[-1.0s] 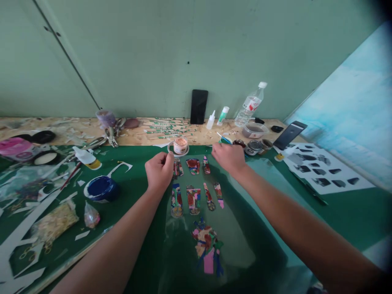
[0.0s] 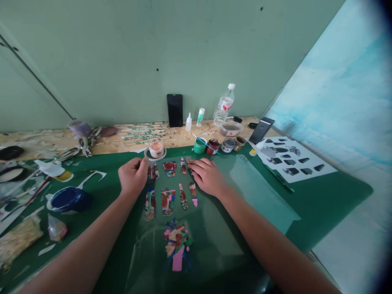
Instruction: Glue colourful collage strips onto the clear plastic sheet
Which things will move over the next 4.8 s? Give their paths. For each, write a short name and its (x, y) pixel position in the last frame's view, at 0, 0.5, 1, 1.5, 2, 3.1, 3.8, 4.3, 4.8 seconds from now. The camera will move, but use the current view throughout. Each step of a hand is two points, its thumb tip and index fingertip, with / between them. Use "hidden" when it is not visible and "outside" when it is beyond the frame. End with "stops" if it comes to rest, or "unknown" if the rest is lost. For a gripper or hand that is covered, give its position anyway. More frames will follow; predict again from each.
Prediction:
tapered collage strip with white back: (189, 163) (189, 163) (190, 162) (189, 162) (203, 164) (206, 186) stops
glue bottle with yellow label: (258, 148) (258, 148) (258, 148) (258, 148) (258, 148) (258, 148) (274, 138) (225, 155) (226, 159)
left hand: (147, 158)/(145, 172) (148, 159)/(145, 174) (152, 161)/(150, 175) (157, 163)/(155, 174) (159, 164)/(155, 175) (160, 164)/(156, 174) (159, 165)/(155, 175) (193, 188)/(193, 181) (208, 212)/(211, 196)
right hand: (194, 172)/(188, 167) (194, 172)/(190, 167) (194, 172)/(190, 168) (189, 163)/(188, 155) (206, 167)/(204, 169) (219, 171)/(218, 172) (260, 142)/(262, 138) (224, 158)/(224, 151) (231, 153)/(222, 155)

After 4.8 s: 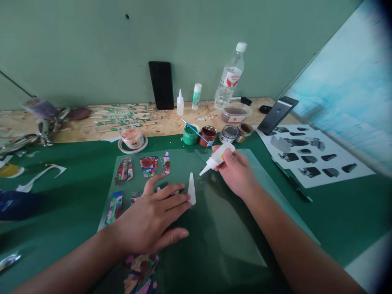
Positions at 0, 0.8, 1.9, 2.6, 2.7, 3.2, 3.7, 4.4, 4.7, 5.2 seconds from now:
glue bottle with yellow label: (220, 156) (210, 160) (212, 159) (211, 156) (210, 157) (210, 164) (211, 162) (220, 150) (226, 147) (220, 156)
right hand: (227, 148)/(215, 149) (208, 154)/(207, 154) (213, 150)/(213, 156) (212, 152)/(209, 148) (210, 157)/(208, 148) (205, 165)/(207, 158) (209, 157)/(211, 157) (223, 146)/(222, 144) (230, 141)/(228, 141) (222, 153)/(220, 150)

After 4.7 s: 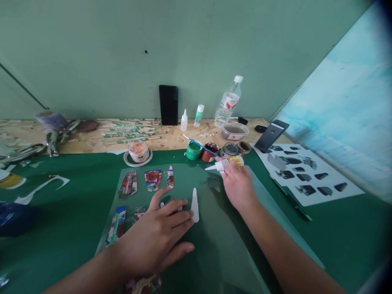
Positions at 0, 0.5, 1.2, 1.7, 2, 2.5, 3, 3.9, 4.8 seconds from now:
glue bottle with yellow label: (228, 164) (223, 173) (213, 176) (212, 176) (212, 175) (212, 177) (212, 178) (208, 185) (208, 186)
right hand: (233, 159)/(229, 159) (226, 170)/(222, 167) (210, 172)/(211, 170) (210, 172)/(211, 170) (210, 173)/(210, 171) (209, 175)/(209, 173) (208, 175)/(208, 173) (203, 186)/(204, 182) (203, 186)/(203, 182)

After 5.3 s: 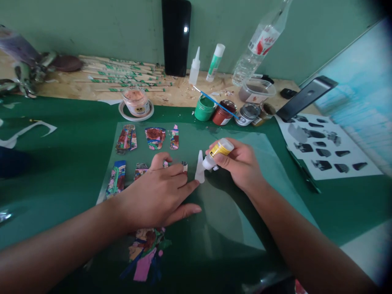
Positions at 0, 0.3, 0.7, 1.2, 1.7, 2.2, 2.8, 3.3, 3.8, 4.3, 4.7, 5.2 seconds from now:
glue bottle with yellow label: (218, 152) (217, 154) (218, 155) (216, 157) (216, 159) (220, 157) (221, 151) (223, 145) (227, 141) (222, 148) (218, 156) (218, 154)
right hand: (212, 155)/(211, 150) (211, 158)/(210, 152) (211, 158)/(210, 153) (209, 162)/(208, 156) (210, 163)/(209, 158) (214, 159)/(213, 156) (217, 151)/(215, 147) (219, 143)/(219, 140) (226, 137)/(224, 133) (218, 148)/(217, 143) (211, 159)/(211, 152) (211, 157)/(211, 153)

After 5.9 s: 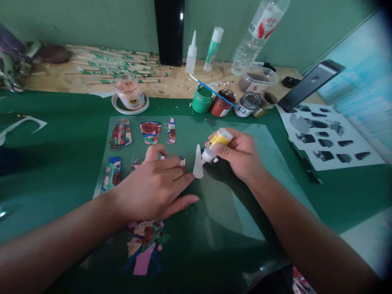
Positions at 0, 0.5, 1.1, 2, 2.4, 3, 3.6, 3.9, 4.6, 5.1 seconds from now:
glue bottle with yellow label: (217, 145) (220, 141) (227, 138) (238, 131) (245, 125) (372, 92) (302, 118) (293, 120) stops
right hand: (210, 146)/(210, 143) (214, 141)/(213, 136) (220, 144)/(219, 133) (228, 139)/(231, 125) (244, 125)/(242, 115) (380, 90)/(368, 98) (280, 121)/(311, 123) (372, 85)/(364, 111) (212, 180)/(208, 176) (213, 183)/(206, 182)

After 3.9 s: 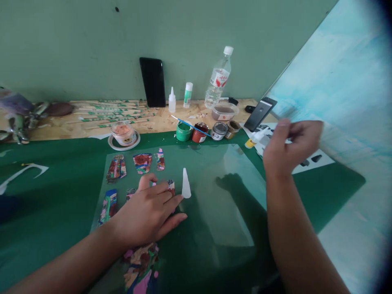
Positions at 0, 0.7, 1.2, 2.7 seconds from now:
right hand: (278, 121)/(281, 135) (198, 198)/(195, 196) (199, 201)/(194, 201) (197, 197)/(191, 192)

